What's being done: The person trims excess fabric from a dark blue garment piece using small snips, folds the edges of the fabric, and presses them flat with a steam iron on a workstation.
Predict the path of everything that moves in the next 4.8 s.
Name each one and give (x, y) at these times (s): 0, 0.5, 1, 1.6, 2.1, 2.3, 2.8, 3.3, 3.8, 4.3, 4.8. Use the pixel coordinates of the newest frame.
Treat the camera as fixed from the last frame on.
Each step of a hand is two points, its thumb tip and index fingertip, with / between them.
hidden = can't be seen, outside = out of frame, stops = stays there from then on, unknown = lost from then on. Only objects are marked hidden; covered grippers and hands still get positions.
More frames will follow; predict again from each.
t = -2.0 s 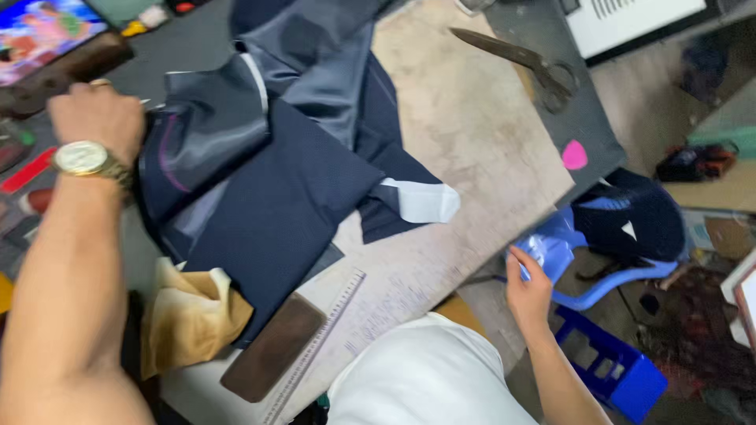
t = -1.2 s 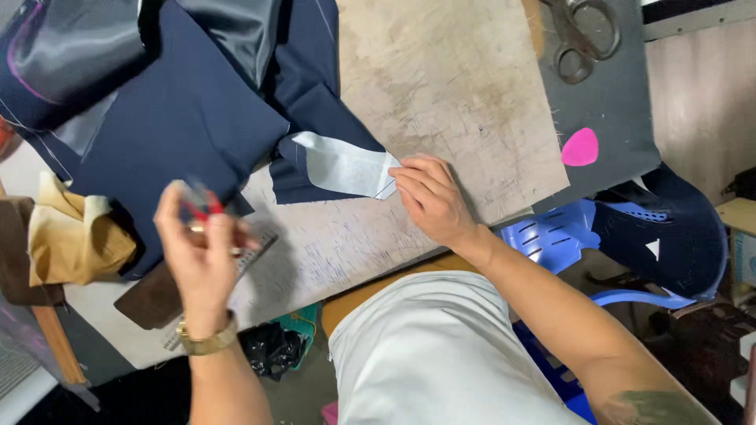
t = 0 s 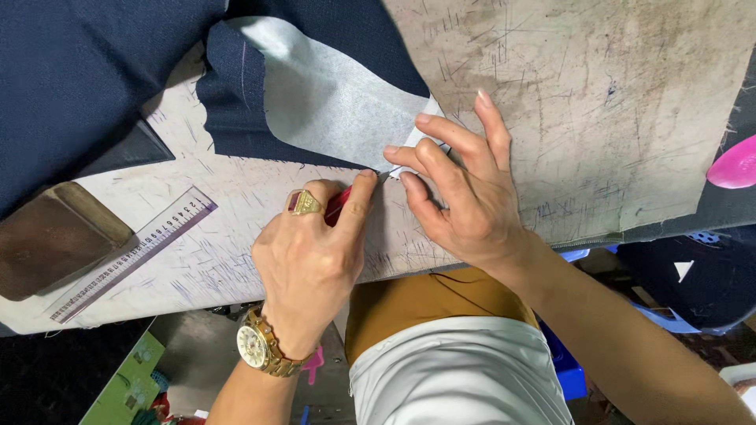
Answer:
red thread snips: (340, 202) (342, 196) (350, 195) (354, 188) (359, 193) (352, 194) (368, 186) (368, 181) (372, 182) (379, 177) (378, 180)
left hand: (340, 215)/(366, 170) (344, 210)/(371, 166) (357, 206)/(376, 160) (358, 198)/(384, 160) (364, 205)/(379, 160) (361, 202)/(384, 163) (376, 202)/(387, 160) (376, 197)/(399, 152) (376, 197)/(394, 154) (387, 194)/(405, 148) (384, 193)/(401, 152)
right hand: (407, 166)/(419, 148) (410, 163)/(421, 145) (409, 162)/(421, 141) (422, 163)/(429, 140) (426, 164)/(431, 140) (433, 165)/(437, 140) (439, 164)/(441, 137) (457, 156)/(448, 134) (467, 154)/(451, 133) (476, 152)/(449, 131) (476, 154)/(455, 131)

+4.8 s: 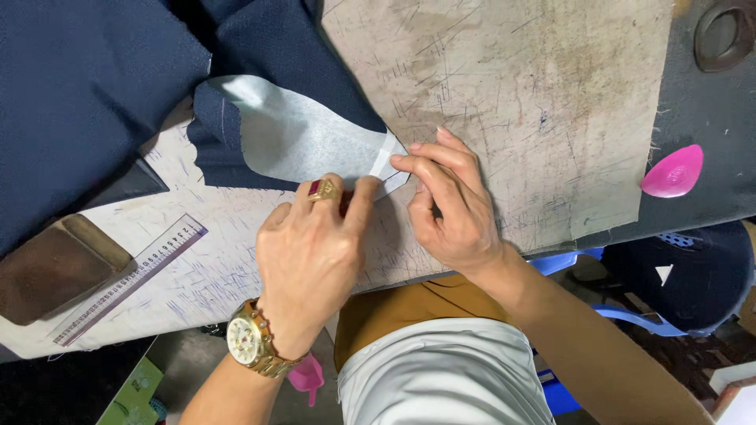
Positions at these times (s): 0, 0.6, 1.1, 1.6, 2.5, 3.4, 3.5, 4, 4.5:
red thread snips: (346, 202) (339, 205) (333, 208) (336, 211) (350, 209) (353, 210) (350, 209) (366, 201) (359, 203)
left hand: (352, 214)/(366, 177) (357, 203)/(360, 176) (352, 211)/(368, 185) (347, 217)/(369, 183) (366, 217)/(383, 181) (367, 219)/(381, 185) (362, 219)/(384, 179) (383, 212)/(387, 178) (381, 215)/(389, 180)
right hand: (430, 177)/(408, 158) (416, 167)/(443, 112) (397, 195)/(418, 150) (397, 196)/(420, 153) (410, 190)/(430, 153) (408, 195)/(427, 160) stops

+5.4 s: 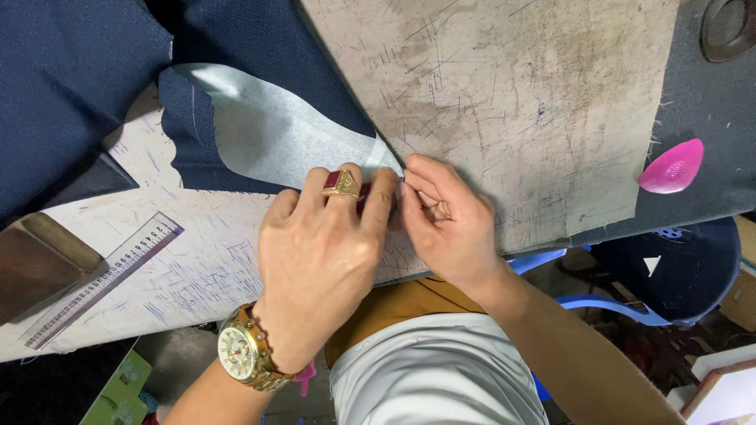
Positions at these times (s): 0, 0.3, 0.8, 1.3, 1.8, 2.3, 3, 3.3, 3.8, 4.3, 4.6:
red thread snips: (363, 196) (355, 197) (356, 197) (354, 198) (366, 200) (353, 198) (258, 229) (278, 191) (346, 232) (359, 213) (364, 212)
dark blue garment piece with white interfacing: (276, 120) (280, 120) (275, 119) (280, 116) (284, 117) (283, 117) (287, 123) (283, 126) (288, 123) (294, 113) (293, 109)
left hand: (377, 205)/(377, 186) (375, 208)/(376, 186) (375, 208)/(380, 173) (370, 211)/(378, 174) (377, 202)/(379, 179) (368, 209)/(374, 173) (283, 217)/(262, 187) (303, 176)/(291, 182) (338, 226)/(347, 183) (348, 220)/(362, 178) (349, 211)/(355, 196)
right hand: (404, 191)/(410, 161) (403, 191)/(411, 160) (401, 192)/(412, 162) (401, 192)/(416, 163) (404, 191)/(416, 161) (399, 192)/(417, 163) (394, 200)/(420, 148) (376, 208)/(384, 188) (369, 184)/(367, 168) (372, 173)/(384, 148) (370, 166)/(387, 141)

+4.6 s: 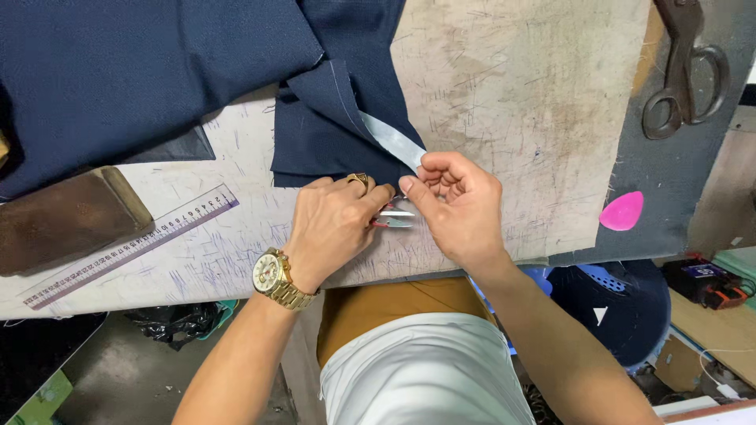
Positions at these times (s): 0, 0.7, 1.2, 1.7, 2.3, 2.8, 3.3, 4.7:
red thread snips: (390, 217) (366, 188) (360, 209) (347, 215) (377, 204) (374, 211) (368, 218) (346, 226)
dark blue garment piece with white interfacing: (351, 125) (351, 123) (345, 127) (340, 124) (343, 119) (345, 115) stops
left hand: (376, 216)/(386, 202) (374, 192)/(380, 188) (389, 198)/(394, 201) (381, 204)/(380, 197) (394, 213)/(373, 187) (395, 217)/(375, 190) (394, 219)/(376, 191) (371, 220)/(370, 231)
right hand: (404, 179)/(420, 162) (414, 192)/(407, 177) (407, 197)/(408, 169) (411, 195)/(415, 159) (416, 187)/(425, 151) (417, 188)/(426, 153) (413, 189)/(421, 155) (412, 187)/(412, 178)

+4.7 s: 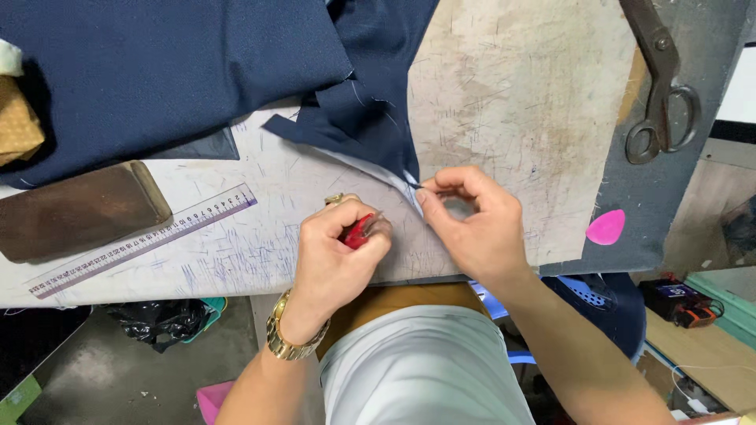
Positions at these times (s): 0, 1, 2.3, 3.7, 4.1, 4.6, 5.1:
red thread snips: (360, 230) (371, 257) (394, 225) (347, 250) (345, 255) (368, 256) (405, 219)
dark blue garment piece with white interfacing: (363, 125) (377, 118) (373, 128) (360, 164) (356, 169) (357, 164) (356, 158)
left hand: (383, 226)/(383, 235) (408, 249)/(411, 252) (409, 202)/(417, 202) (378, 239)/(381, 226) (372, 240)/(378, 231) (385, 244)/(396, 245) (422, 206)/(429, 199)
right hand: (422, 197)/(424, 189) (443, 177)/(458, 170) (431, 203)/(442, 195) (452, 221)/(453, 222) (404, 242)/(424, 234) (421, 233)/(437, 226) (439, 207)/(452, 198)

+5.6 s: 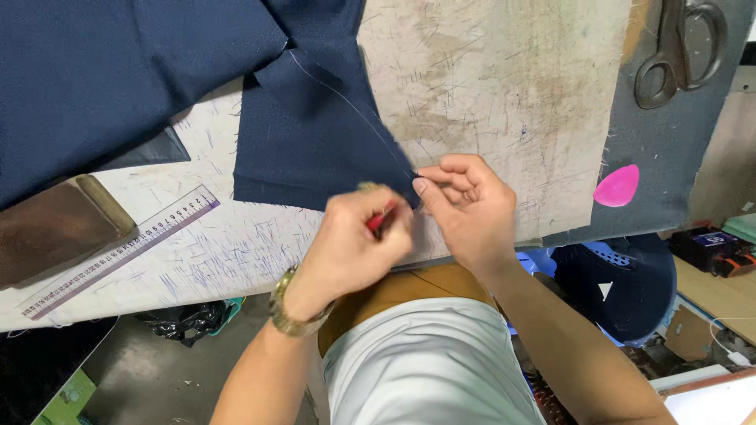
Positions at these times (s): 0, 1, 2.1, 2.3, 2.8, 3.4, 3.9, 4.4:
red thread snips: (380, 220) (316, 214) (254, 231) (252, 184) (224, 14) (307, 184) (362, 256) (313, 239)
dark blue garment piece with white interfacing: (319, 142) (319, 154) (315, 126) (324, 126) (319, 80) (327, 80) (331, 117) (345, 153)
left hand: (403, 225)/(404, 227) (359, 207)/(349, 217) (321, 210)/(324, 196) (316, 169)/(293, 81) (307, 32)/outside (316, 156)/(368, 133) (371, 222)/(368, 219) (353, 228)/(351, 262)
right hand: (422, 183)/(435, 165) (418, 209)/(413, 203) (410, 180)/(395, 155) (379, 196)/(365, 171) (373, 152)/(416, 188) (406, 181)/(458, 220) (401, 227)/(445, 251) (408, 220)/(404, 257)

